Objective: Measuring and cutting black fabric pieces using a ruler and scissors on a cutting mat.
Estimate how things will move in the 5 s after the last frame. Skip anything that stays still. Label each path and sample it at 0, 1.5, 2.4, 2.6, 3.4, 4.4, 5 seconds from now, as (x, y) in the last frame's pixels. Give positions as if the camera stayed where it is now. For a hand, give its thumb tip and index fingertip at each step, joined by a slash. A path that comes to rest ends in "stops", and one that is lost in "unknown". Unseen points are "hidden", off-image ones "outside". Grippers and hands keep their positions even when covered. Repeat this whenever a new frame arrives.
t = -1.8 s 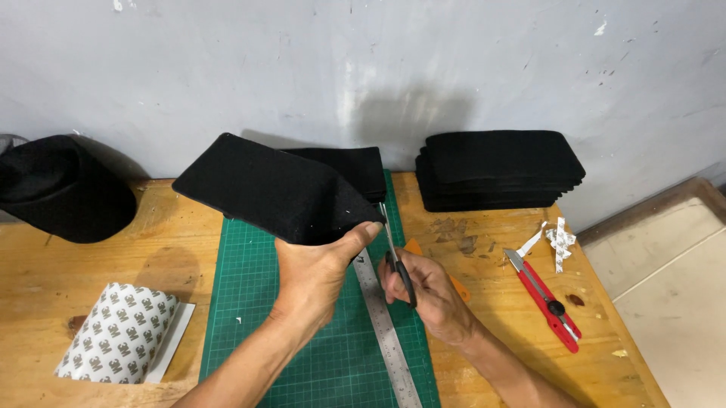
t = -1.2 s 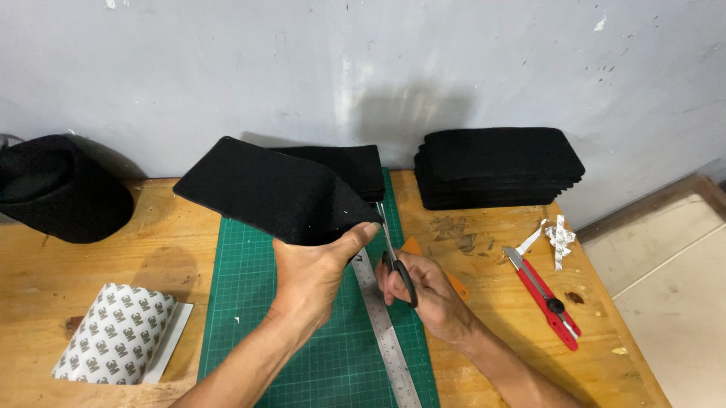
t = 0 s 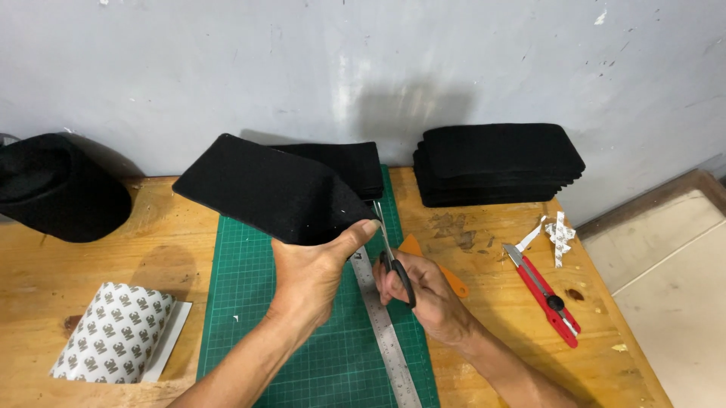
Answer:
black rectangular fabric piece: (276, 190) (319, 219) (318, 298) stops
black-handled scissors: (389, 254) (425, 214) (387, 243) (386, 248) (386, 259) (386, 258) (384, 243)
left hand: (375, 222)/(343, 216) (325, 199)/(301, 194) (337, 223)/(337, 201) (355, 230)/(350, 210) (351, 265)/(359, 224) (347, 255)/(356, 228) (339, 241)/(344, 214)
right hand: (390, 276)/(387, 296) (407, 244)/(429, 216) (392, 272)/(410, 230) (390, 274)/(413, 235) (393, 268)/(412, 246) (393, 267)/(413, 244) (399, 271)/(412, 234)

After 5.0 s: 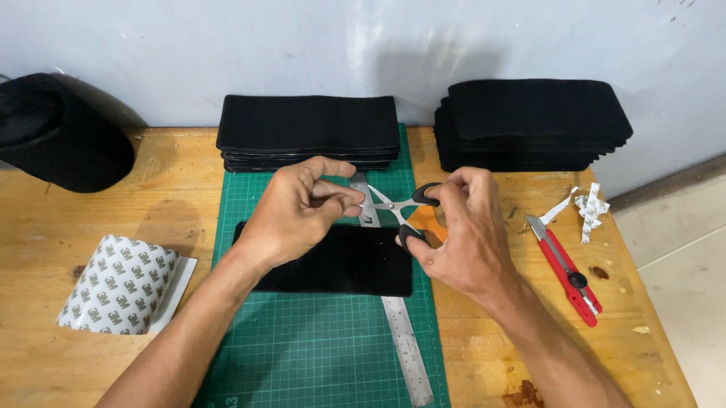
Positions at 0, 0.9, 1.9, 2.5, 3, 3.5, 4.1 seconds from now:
black rectangular fabric piece: (326, 261) (326, 261) (326, 261) (326, 261) (326, 261) (315, 272) (310, 297)
black-handled scissors: (398, 209) (389, 227) (408, 212) (405, 214) (401, 214) (434, 203) (413, 225)
left hand: (349, 203)/(355, 175) (332, 185)/(336, 176) (313, 180)/(315, 167) (316, 179)/(314, 165) (264, 173)/(254, 164) (331, 287)/(319, 239) (314, 279)/(324, 267)
right hand: (412, 239)/(430, 200) (404, 256)/(416, 212) (417, 238)/(436, 206) (416, 242)/(433, 213) (413, 244)/(429, 213) (437, 227)/(457, 221) (421, 212)/(408, 213)

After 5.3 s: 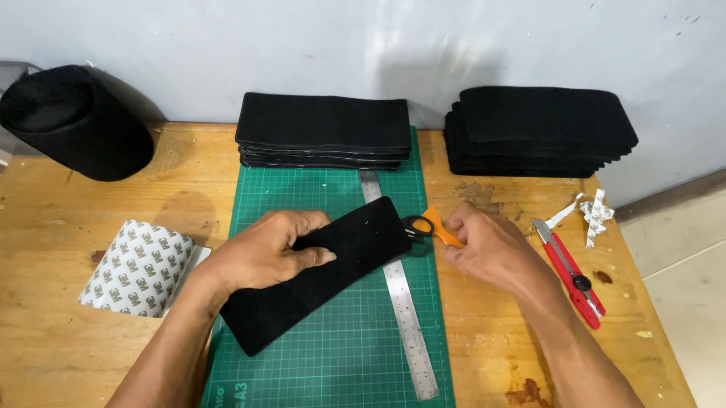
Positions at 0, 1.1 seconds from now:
black rectangular fabric piece: (318, 275) (285, 310)
orange plastic scraper: (440, 229) (348, 259)
left hand: (325, 261)/(334, 252) (311, 285)/(308, 287)
right hand: (446, 254)/(453, 231) (411, 273)/(388, 272)

